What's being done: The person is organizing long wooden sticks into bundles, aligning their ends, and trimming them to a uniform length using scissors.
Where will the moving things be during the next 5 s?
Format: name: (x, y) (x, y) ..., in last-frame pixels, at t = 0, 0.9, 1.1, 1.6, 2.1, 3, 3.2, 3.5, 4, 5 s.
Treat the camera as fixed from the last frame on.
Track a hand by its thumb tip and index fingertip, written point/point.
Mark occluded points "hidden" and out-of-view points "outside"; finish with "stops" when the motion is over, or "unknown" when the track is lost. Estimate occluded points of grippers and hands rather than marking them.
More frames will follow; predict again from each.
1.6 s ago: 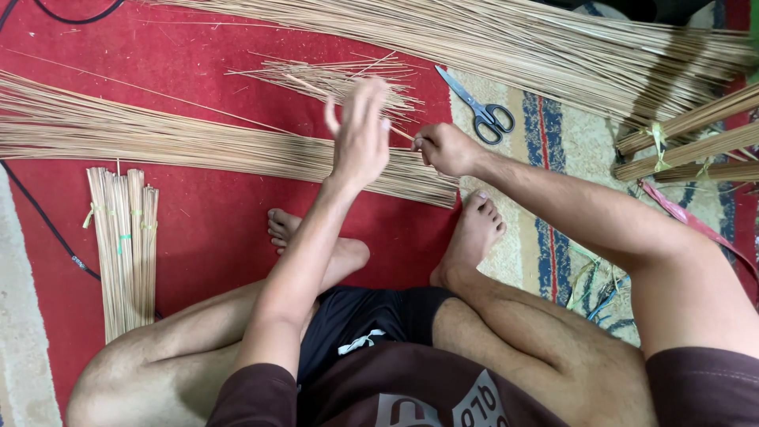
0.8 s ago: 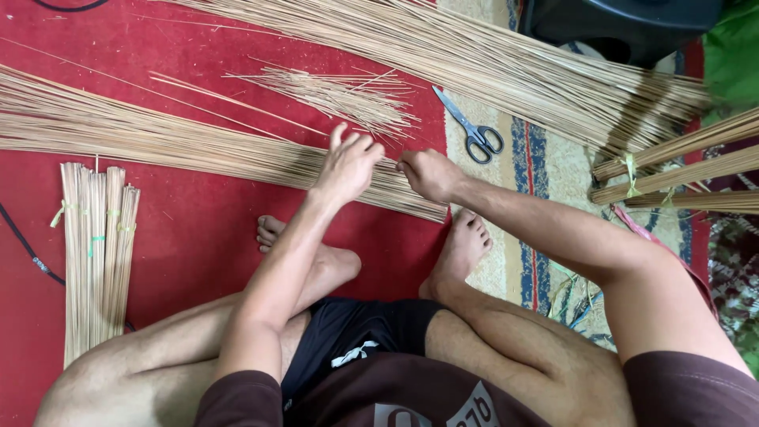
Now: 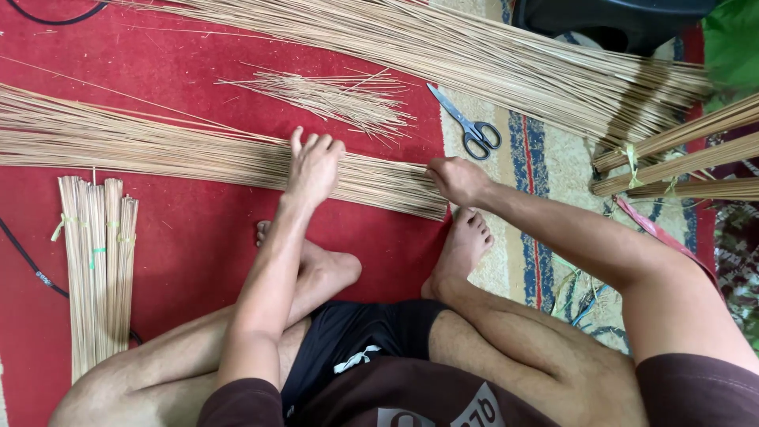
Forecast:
left hand: (333, 162)/(336, 155) (355, 166)/(354, 161) (360, 168)/(361, 164) (361, 173)/(365, 165) (365, 172)/(370, 164) (349, 171)/(351, 159) (352, 167)/(355, 159) (354, 164)/(359, 158) (357, 162)/(358, 154) (360, 165)/(353, 152)
right hand: (428, 175)/(435, 179) (445, 176)/(447, 183) (459, 179)/(460, 181) (460, 199)/(458, 203) (466, 189)/(462, 192) (450, 181)/(450, 179) (451, 177)/(453, 175) (448, 179)/(448, 176) (457, 169)/(459, 167) (439, 183)/(440, 165)

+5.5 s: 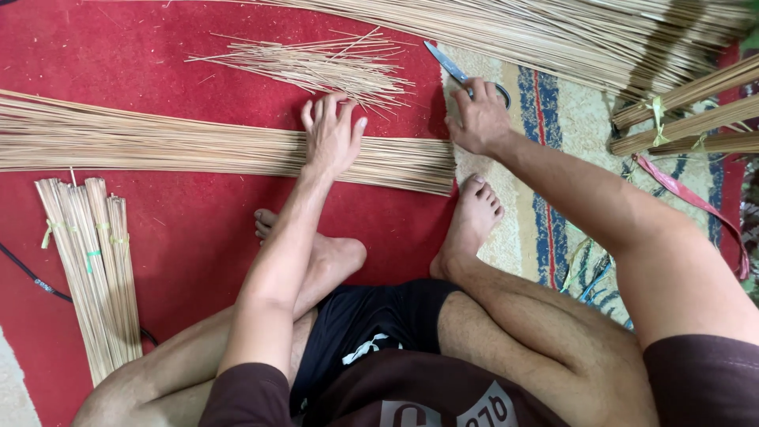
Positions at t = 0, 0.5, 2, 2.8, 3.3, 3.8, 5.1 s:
pair of long thin wooden sticks: hidden hidden hidden hidden (346, 16) (326, 10) (259, 75)
left hand: (362, 120)/(353, 103) (371, 57)/(361, 33) (369, 1)/outside outside (374, 51)/(385, 27) (365, 36)/(372, 37) (373, 106)/(375, 104)
right hand: (448, 120)/(456, 96) (445, 81)/(450, 60) outside (423, 10)/outside (443, 35)/(445, 34) (439, 45)/(441, 44) (396, 111)/(403, 115)

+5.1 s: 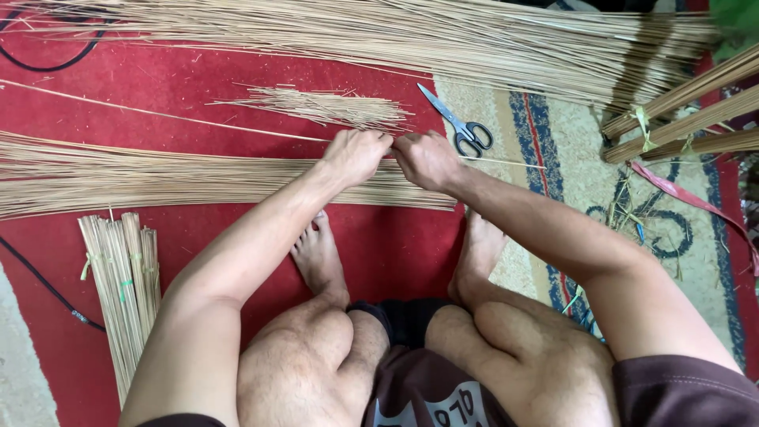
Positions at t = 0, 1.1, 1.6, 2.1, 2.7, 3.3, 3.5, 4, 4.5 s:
pair of long thin wooden sticks: (273, 133) (246, 141) (239, 131) (238, 135) (241, 142) (254, 131) (254, 125) (251, 168) (250, 170)
left hand: (377, 148)/(378, 145) (365, 136)/(367, 138) (356, 149)/(355, 150) (355, 154)/(354, 158) (352, 152)/(352, 156) (351, 129)/(352, 133) (360, 118)/(362, 123) (371, 130)/(368, 144) (371, 128)/(373, 138)
right hand: (397, 152)/(405, 155) (439, 135)/(437, 133) (450, 164)/(451, 158) (448, 173)/(451, 168) (452, 167)/(453, 161) (460, 122)/(462, 118) (469, 109)/(473, 102) (474, 92)/(490, 77) (477, 93)/(489, 77)

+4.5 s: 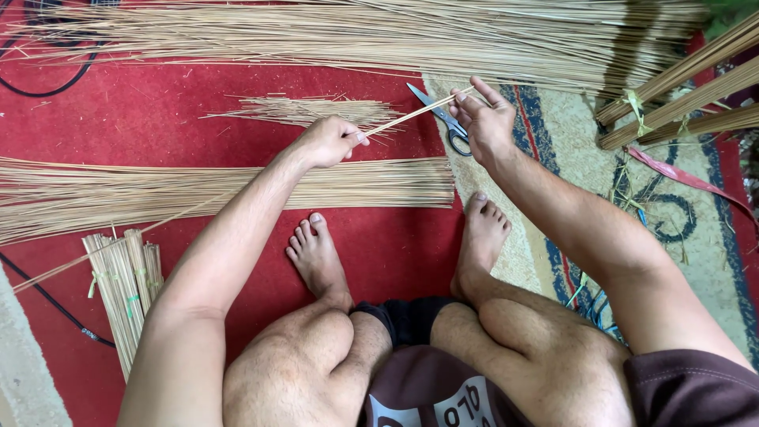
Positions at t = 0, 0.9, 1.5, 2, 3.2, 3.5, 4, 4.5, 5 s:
pair of long thin wooden sticks: (243, 190) (243, 158) (257, 121) (305, 131) (402, 149) (426, 159) (450, 172) (463, 186) (457, 181)
left hand: (360, 140)/(363, 149) (355, 141)/(360, 151) (347, 136)/(351, 136) (386, 153)/(388, 156) (350, 142)/(352, 143) (364, 141)/(365, 143) (364, 142)/(365, 145) (351, 146)/(360, 145) (311, 92)/(294, 77)
right hand: (463, 96)/(475, 79) (449, 102)/(466, 76) (434, 148)/(435, 151) (404, 159)/(408, 164) (424, 162)/(426, 168) (417, 160)/(418, 169) (415, 163)/(412, 170) (411, 161)/(406, 169) (412, 152)/(408, 161)

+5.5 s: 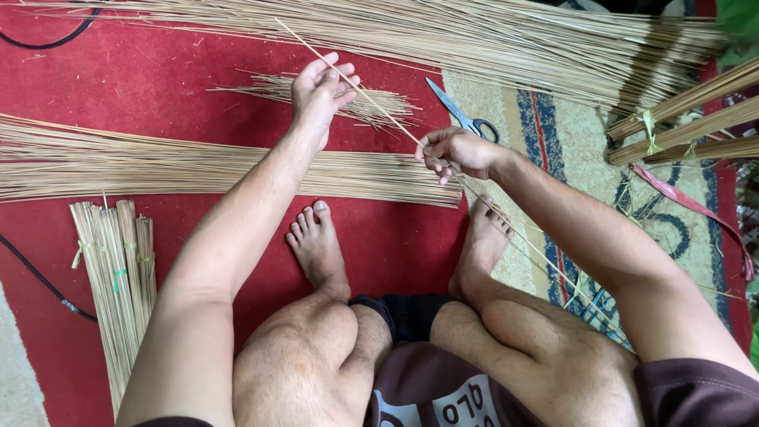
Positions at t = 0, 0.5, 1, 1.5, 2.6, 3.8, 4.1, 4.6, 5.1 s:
black-handled scissors: (466, 122) (466, 122) (466, 122) (466, 122) (461, 119) (387, 97) (383, 96) (374, 111) (373, 118)
pair of long thin wooden sticks: (463, 181) (464, 180) (466, 180) (464, 186) (441, 201) (429, 213) (431, 215) (433, 227) (431, 229)
left hand: (333, 74)/(332, 54) (335, 76)/(336, 65) (334, 74)/(335, 71) (329, 69)/(331, 60) (315, 89)/(324, 83) (338, 112)/(347, 108) (340, 114)/(350, 108) (344, 130)/(357, 128) (340, 140)/(354, 137)
right hand: (426, 149)/(418, 158) (424, 151)/(417, 157) (426, 148)/(417, 155) (422, 155)/(414, 161) (468, 144)/(488, 137) (388, 122)/(416, 102) (385, 120)/(419, 102) (377, 130)/(411, 115) (381, 136)/(408, 124)

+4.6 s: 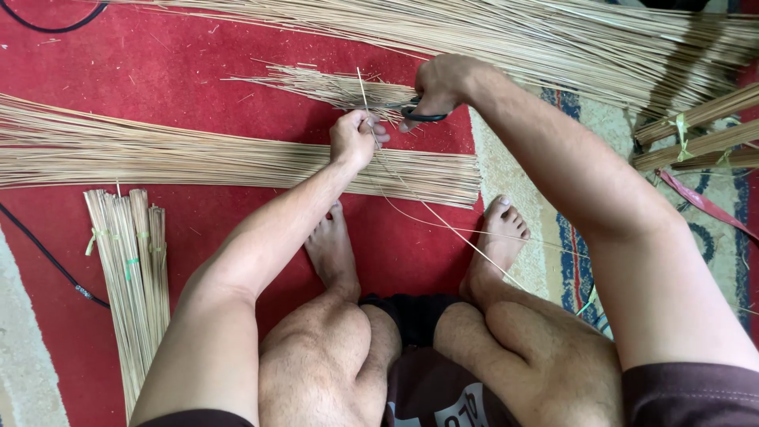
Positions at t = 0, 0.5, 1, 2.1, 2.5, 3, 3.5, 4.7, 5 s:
black-handled scissors: (401, 108) (398, 115) (422, 90) (497, 108) stops
pair of long thin wooden sticks: (451, 229) (448, 230) (450, 224) (478, 190) (474, 180) (469, 177) (434, 148) (314, 94) (306, 98)
left hand: (365, 124)/(378, 123) (360, 135)/(375, 132) (370, 124)/(379, 115) (300, 40)/(303, 33) (342, 37)/(287, 9) (386, 124)/(390, 124) (385, 126)/(380, 122) (366, 112)/(363, 114) (382, 126)/(374, 119)
right hand: (401, 128)/(438, 113) (405, 134)/(433, 123) (424, 116)/(452, 108) (429, 150)/(423, 158) (426, 141)/(422, 155) (425, 143)/(417, 154) (429, 145)/(423, 159) (462, 142)/(462, 151) (449, 141)/(452, 150)

